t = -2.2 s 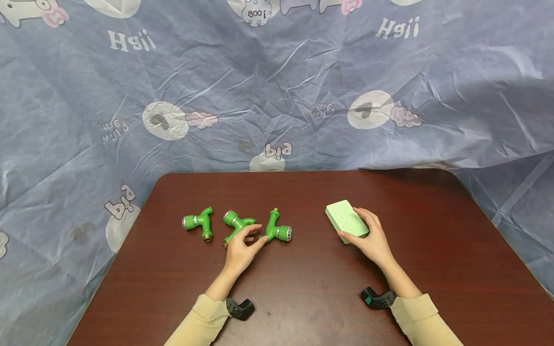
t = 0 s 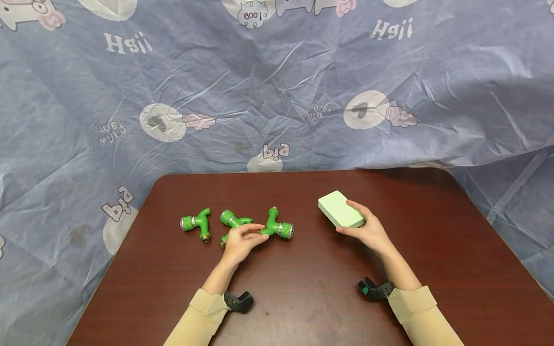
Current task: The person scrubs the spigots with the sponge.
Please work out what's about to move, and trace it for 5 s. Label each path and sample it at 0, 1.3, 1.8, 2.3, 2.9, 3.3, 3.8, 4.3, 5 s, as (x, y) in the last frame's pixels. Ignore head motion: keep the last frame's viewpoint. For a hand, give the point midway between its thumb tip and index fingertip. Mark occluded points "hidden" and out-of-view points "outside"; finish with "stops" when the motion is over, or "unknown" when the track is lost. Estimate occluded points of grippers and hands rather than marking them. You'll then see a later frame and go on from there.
green spigot: (274, 227) (287, 226) (289, 215) (290, 218) (286, 223) (292, 216) (288, 214) (282, 210) (280, 210)
pale green sponge: (341, 211) (304, 213) (323, 198) (311, 206) (306, 212) (328, 198) (325, 207) (331, 203) (327, 211)
left hand: (272, 233) (290, 229) (286, 226) (288, 227) (289, 228) (288, 227) (285, 224) (280, 220) (277, 219)
right hand: (349, 214) (317, 224) (334, 209) (323, 217) (319, 221) (339, 206) (340, 215) (346, 214) (339, 219)

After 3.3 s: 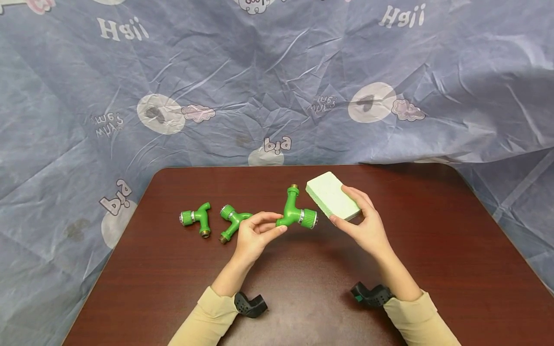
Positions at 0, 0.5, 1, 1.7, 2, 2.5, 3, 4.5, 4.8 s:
green spigot: (293, 212) (290, 211) (283, 207) (282, 206) (284, 206) (288, 210) (289, 209) (284, 205) (284, 205)
pale green sponge: (332, 197) (330, 206) (336, 202) (331, 210) (333, 209) (335, 207) (336, 198) (318, 205) (332, 198)
left hand: (290, 223) (287, 221) (282, 217) (278, 215) (279, 217) (283, 223) (283, 220) (280, 215) (278, 214)
right hand: (343, 204) (344, 212) (350, 211) (343, 216) (345, 214) (347, 213) (350, 206) (329, 213) (340, 206)

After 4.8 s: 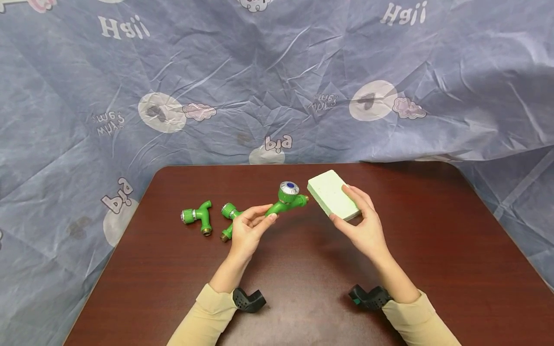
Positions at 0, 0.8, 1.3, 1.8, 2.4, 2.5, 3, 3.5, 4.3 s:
green spigot: (286, 203) (285, 202) (286, 203) (287, 210) (285, 214) (286, 215) (286, 218) (285, 217) (282, 213)
pale green sponge: (333, 196) (333, 198) (332, 197) (331, 198) (321, 202) (323, 201) (313, 209) (314, 209) (320, 206)
right hand: (341, 204) (343, 203) (345, 203) (344, 206) (331, 213) (332, 212) (327, 216) (327, 218) (335, 213)

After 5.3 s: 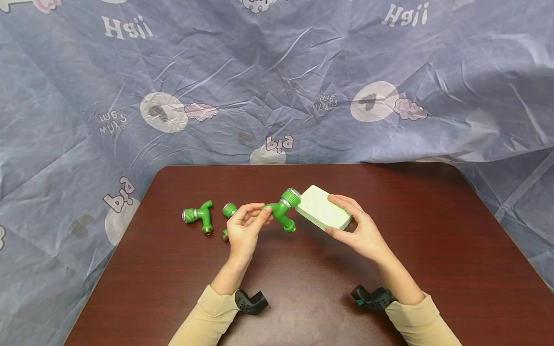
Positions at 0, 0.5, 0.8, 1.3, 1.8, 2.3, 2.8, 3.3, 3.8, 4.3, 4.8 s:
pale green sponge: (324, 210) (327, 207) (327, 207) (327, 208) (322, 207) (307, 215) (314, 206) (326, 198) (312, 209) (330, 196) (323, 205)
left hand: (273, 208) (278, 206) (284, 212) (283, 213) (282, 210) (289, 219) (289, 219) (287, 217) (286, 217) (280, 212) (275, 208)
right hand: (334, 214) (337, 212) (338, 211) (338, 211) (337, 214) (323, 224) (329, 216) (338, 208) (328, 218) (343, 204) (335, 211)

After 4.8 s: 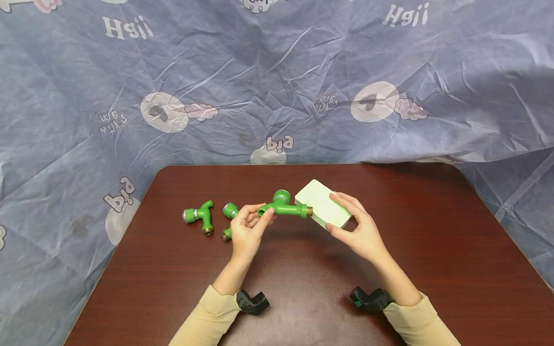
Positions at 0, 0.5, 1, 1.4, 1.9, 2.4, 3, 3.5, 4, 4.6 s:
green spigot: (281, 207) (285, 211) (287, 211) (288, 211) (287, 212) (283, 218) (287, 213) (289, 216) (287, 229) (290, 218)
pale green sponge: (324, 205) (325, 206) (326, 205) (329, 200) (325, 202) (308, 212) (315, 207) (321, 203) (308, 214) (316, 207)
left hand: (276, 209) (280, 214) (284, 216) (285, 217) stops
right hand: (335, 212) (336, 211) (338, 209) (341, 205) (337, 211) (323, 221) (328, 216) (336, 210) (324, 221) (329, 215)

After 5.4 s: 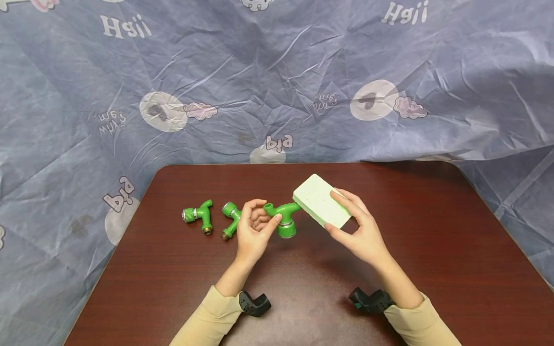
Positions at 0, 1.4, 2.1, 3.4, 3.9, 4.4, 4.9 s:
green spigot: (285, 211) (282, 209) (276, 205) (277, 205) (274, 203) (276, 203) (282, 209)

